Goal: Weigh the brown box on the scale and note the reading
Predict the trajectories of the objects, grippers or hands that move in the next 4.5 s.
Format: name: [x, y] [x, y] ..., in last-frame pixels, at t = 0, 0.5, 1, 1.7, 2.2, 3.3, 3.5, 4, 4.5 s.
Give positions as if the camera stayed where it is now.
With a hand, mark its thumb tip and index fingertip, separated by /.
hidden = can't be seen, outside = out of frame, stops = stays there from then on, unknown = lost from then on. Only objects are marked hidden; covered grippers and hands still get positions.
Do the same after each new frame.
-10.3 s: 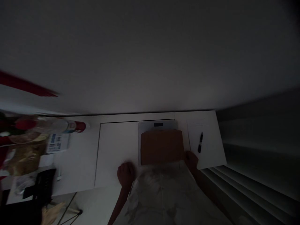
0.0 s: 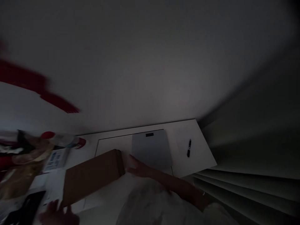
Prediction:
brown cardboard box: hidden [91, 173] [138, 151] [150, 151] stops
right hand: [125, 171]/[128, 154] [109, 189]/[114, 159] [156, 153]/[160, 144] [173, 152]/[171, 148] [180, 161]/[181, 165] [181, 163]/[181, 168] stops

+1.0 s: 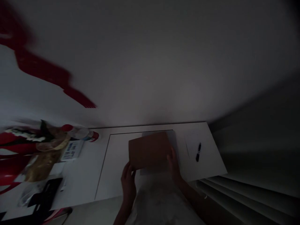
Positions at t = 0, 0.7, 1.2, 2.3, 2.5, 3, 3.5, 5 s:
brown cardboard box: [150, 151] [161, 151] stops
left hand: [132, 166]/[133, 162] [136, 163]/[140, 158] [127, 170]/[128, 176] stops
right hand: [167, 155]/[170, 145] [183, 155]/[180, 150] [188, 163]/[188, 167] [188, 166]/[189, 170] [188, 166]/[189, 170] [188, 166]/[189, 170] [188, 166]/[189, 170] [188, 163]/[188, 166]

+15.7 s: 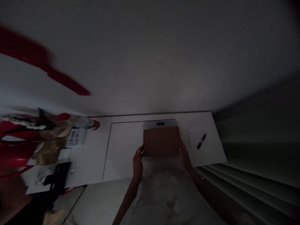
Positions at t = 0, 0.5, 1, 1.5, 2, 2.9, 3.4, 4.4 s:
left hand: [139, 150]/[144, 145] [136, 160]/[136, 164] stops
right hand: [180, 148]/[181, 140] [189, 156]/[189, 159] stops

